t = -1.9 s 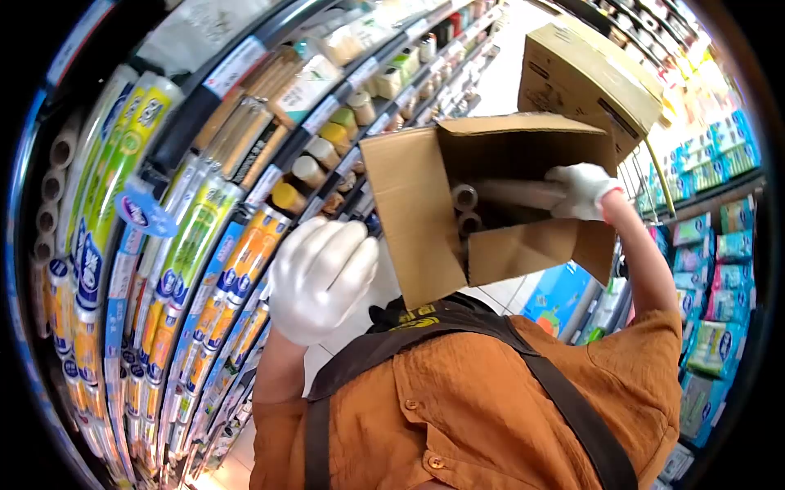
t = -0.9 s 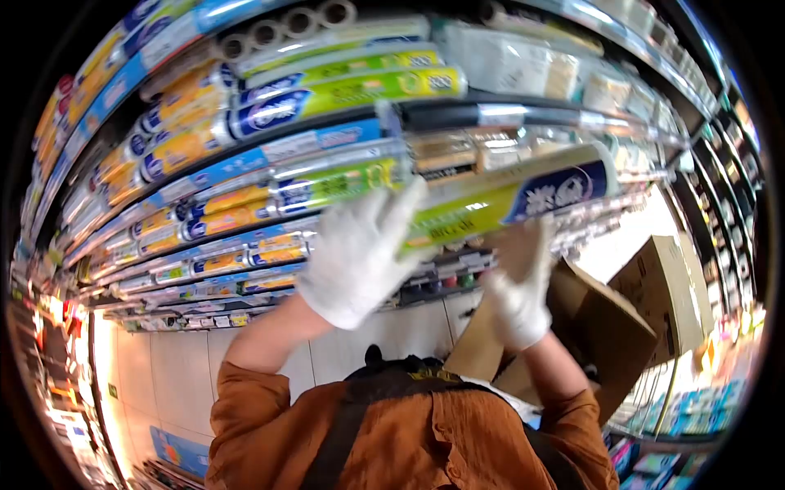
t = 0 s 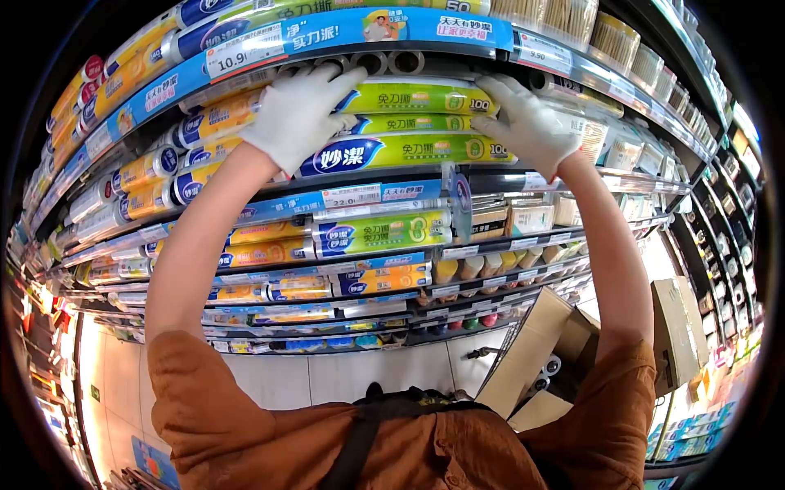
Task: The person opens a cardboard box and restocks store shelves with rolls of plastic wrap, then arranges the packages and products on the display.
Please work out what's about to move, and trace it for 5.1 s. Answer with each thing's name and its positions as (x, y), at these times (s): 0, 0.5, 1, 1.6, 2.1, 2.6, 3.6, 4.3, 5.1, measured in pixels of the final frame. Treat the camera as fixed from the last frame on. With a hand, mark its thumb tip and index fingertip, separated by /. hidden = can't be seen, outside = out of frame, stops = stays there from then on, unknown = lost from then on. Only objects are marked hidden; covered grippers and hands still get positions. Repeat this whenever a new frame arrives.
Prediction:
green plastic wrap roll: hidden hidden hidden hidden (547, 364) (548, 359) (553, 288) (406, 115) (411, 116)
left hand: (346, 120)/(360, 73) (364, 115)/(379, 79) (369, 117)/(376, 84) (574, 187)/(576, 151) (599, 302)/(625, 283) (532, 357)/(543, 341) (464, 331)/(486, 276) (341, 157)/(352, 94) (349, 127)/(348, 91)
right hand: (478, 118)/(483, 81) (480, 105)/(478, 79) (531, 165)/(533, 141) (590, 305)/(597, 300) (559, 386)/(567, 374) (545, 361)/(549, 342) (631, 268)/(609, 234) (504, 129)/(502, 88) (496, 124)/(500, 94)

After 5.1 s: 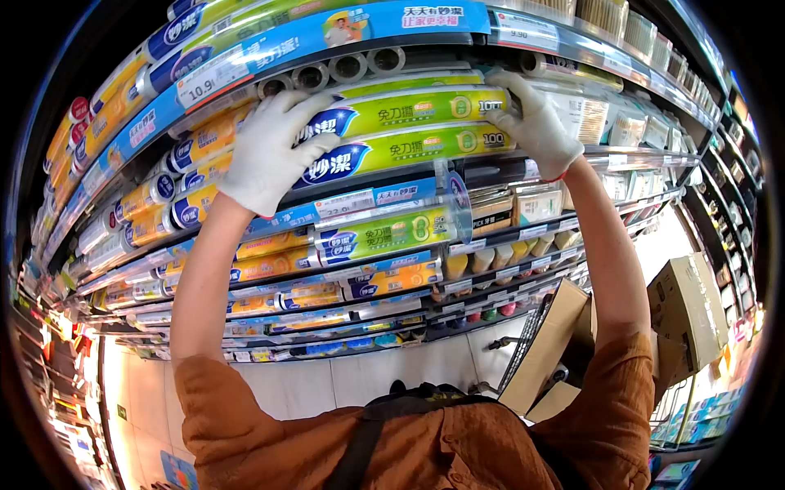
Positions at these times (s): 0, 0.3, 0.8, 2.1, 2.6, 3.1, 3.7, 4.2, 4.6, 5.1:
green plastic wrap roll: (577, 76) (577, 76) (581, 75) (475, 62) (375, 75) (384, 70) (341, 84) stops
orange plastic bag roll: hidden hidden hidden hidden (186, 154) (186, 154) (202, 145) (199, 150) (195, 148) (201, 156)
left hand: (331, 136)/(326, 99) (333, 126)/(326, 97) (539, 80)/(511, 42) (441, 70)/(406, 60) (272, 112)/(269, 81) (298, 108)/(267, 84) (185, 162)/(175, 144) (182, 160)/(176, 149) (182, 179)/(180, 145) (179, 191)/(190, 154)
right hand: (487, 112)/(488, 80) (494, 125)/(493, 88) (557, 133)/(567, 108) (485, 104)/(543, 61) (448, 91)/(485, 46) (471, 78)/(501, 51) (343, 136)/(334, 99) (246, 147)/(240, 115) (239, 148)/(232, 107) (241, 155)/(228, 115)

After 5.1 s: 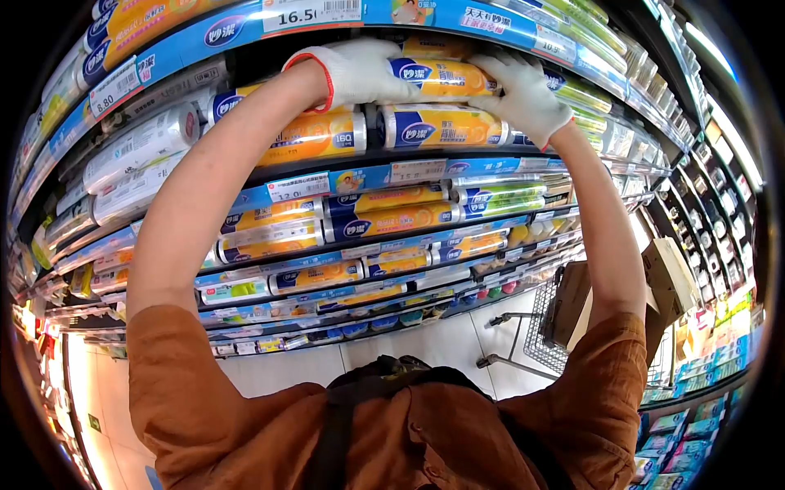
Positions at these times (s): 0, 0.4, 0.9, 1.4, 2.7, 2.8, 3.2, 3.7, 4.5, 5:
orange plastic bag roll: (264, 103) (264, 103) (264, 103) (292, 98) stops
left hand: (417, 100)/(399, 69) (382, 54)/(359, 41) (384, 50)/(370, 37) (287, 121)/(279, 85) (281, 35)/(281, 26) (287, 32)/(286, 25) (303, 41)/(300, 34) outside outside outside
right hand: (474, 97)/(472, 57) (481, 102)/(474, 62) (478, 101)/(471, 66) (379, 100)/(365, 47) (319, 49)/(321, 31) (313, 54)/(316, 36) (345, 102)/(316, 83) outside outside outside

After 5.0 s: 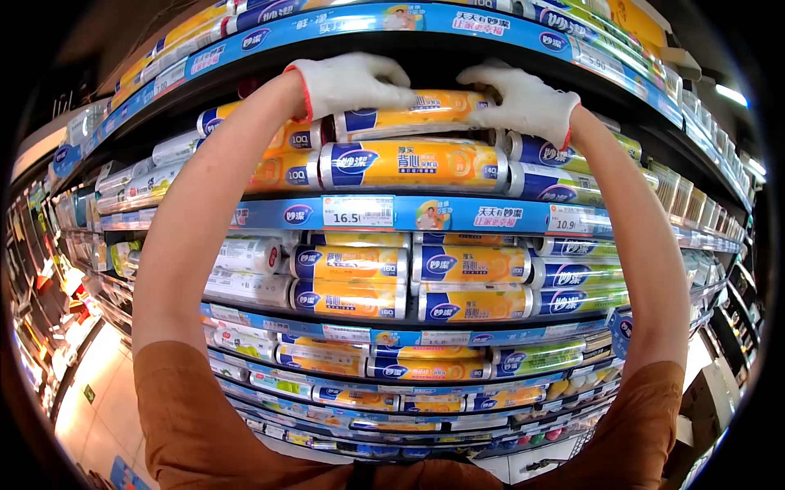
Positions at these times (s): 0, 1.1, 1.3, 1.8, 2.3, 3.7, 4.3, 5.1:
large orange plastic bag roll: (415, 111) (441, 108) (428, 111) (450, 122) (450, 122) (450, 122) (450, 122) hidden
white bag roll with green apple print: (243, 255) (243, 255) (243, 255) (239, 248) (253, 242) (233, 405) (138, 169) (178, 164)
left hand: (410, 102)/(401, 95) (386, 414)/(380, 400) (343, 408)/(342, 403) (176, 236)/(176, 225) (202, 270)/(196, 236) (179, 411)/(177, 369) (97, 205)/(96, 177) (130, 182)/(130, 162)
right hand: (470, 117)/(464, 79) (459, 131)/(470, 85) (424, 152)/(433, 97) (296, 302)/(246, 258) (321, 402)/(299, 376) (221, 415)/(234, 389) (136, 300)/(157, 246) (175, 168)/(180, 150)

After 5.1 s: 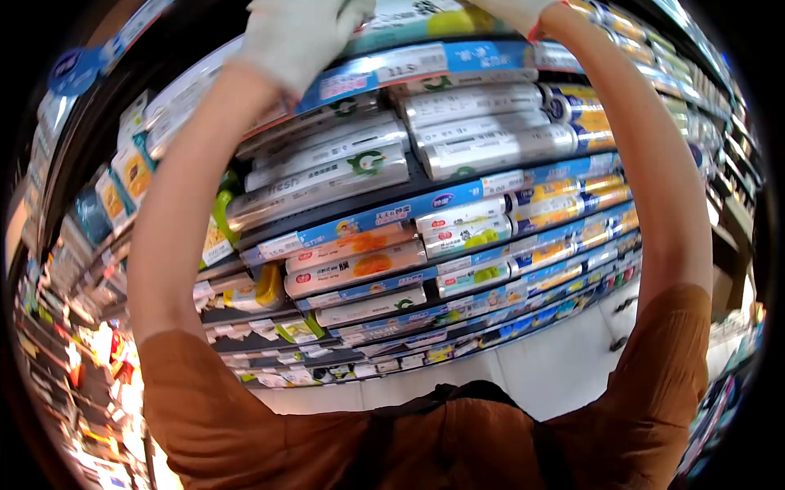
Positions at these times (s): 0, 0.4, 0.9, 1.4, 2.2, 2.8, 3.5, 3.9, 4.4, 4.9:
white bag roll with green apple print: (399, 6) outside outside outside outside outside outside hidden hidden hidden
white 'fresh' bag roll: (472, 103) (475, 105) (476, 105) (472, 106) (490, 119) (502, 111) stops
white 'fresh' bag roll: (464, 81) (464, 81) (464, 81) (464, 81) (471, 92) (461, 95) (468, 87) (470, 88) (512, 77) (512, 77)
white 'fresh' cling film roll: (319, 187) (319, 187) (319, 187) (319, 187) (319, 187) (319, 187) (319, 187) (319, 187) (319, 187) (290, 196)
left hand: (366, 0)/outside (417, 116)/(408, 90) (457, 104)/(427, 79) (436, 128)/(418, 98) (458, 89)/(433, 78) (395, 73)/(392, 72) (426, 95)/(419, 80) (426, 95)/(412, 83) (299, 132)/(290, 120) (300, 140)/(296, 117)
right hand: outside (548, 114)/(549, 100) (533, 107)/(529, 80) (525, 101)/(517, 85) (536, 102)/(527, 90) (516, 50)/(511, 46) (541, 52)/(529, 55) (550, 84)/(543, 75) (400, 139)/(390, 108) (338, 189)/(328, 167)

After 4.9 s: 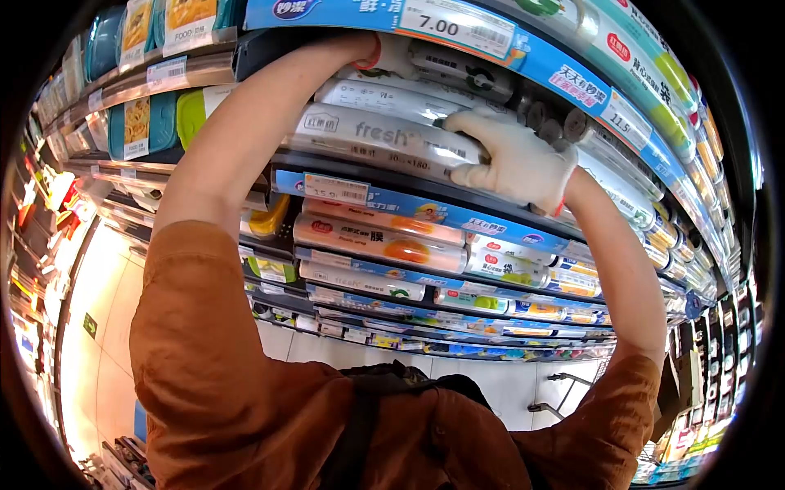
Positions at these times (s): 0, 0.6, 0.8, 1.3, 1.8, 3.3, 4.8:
white 'fresh' cling film roll: (429, 64) (423, 61) (421, 63) (441, 100) (428, 103) (414, 96) (430, 104)
left hand: (418, 78)/(423, 51) (421, 83)/(431, 50) (422, 85)/(432, 47) (421, 126)/(428, 78) (411, 121)/(422, 79) (413, 118)/(420, 86) (427, 128)/(423, 82)
right hand: (457, 169)/(451, 133) (419, 115)/(442, 100) (421, 118)/(444, 105) (486, 46)/(496, 27) (462, 44)/(470, 25) (465, 1)/outside (457, 48)/(460, 44)

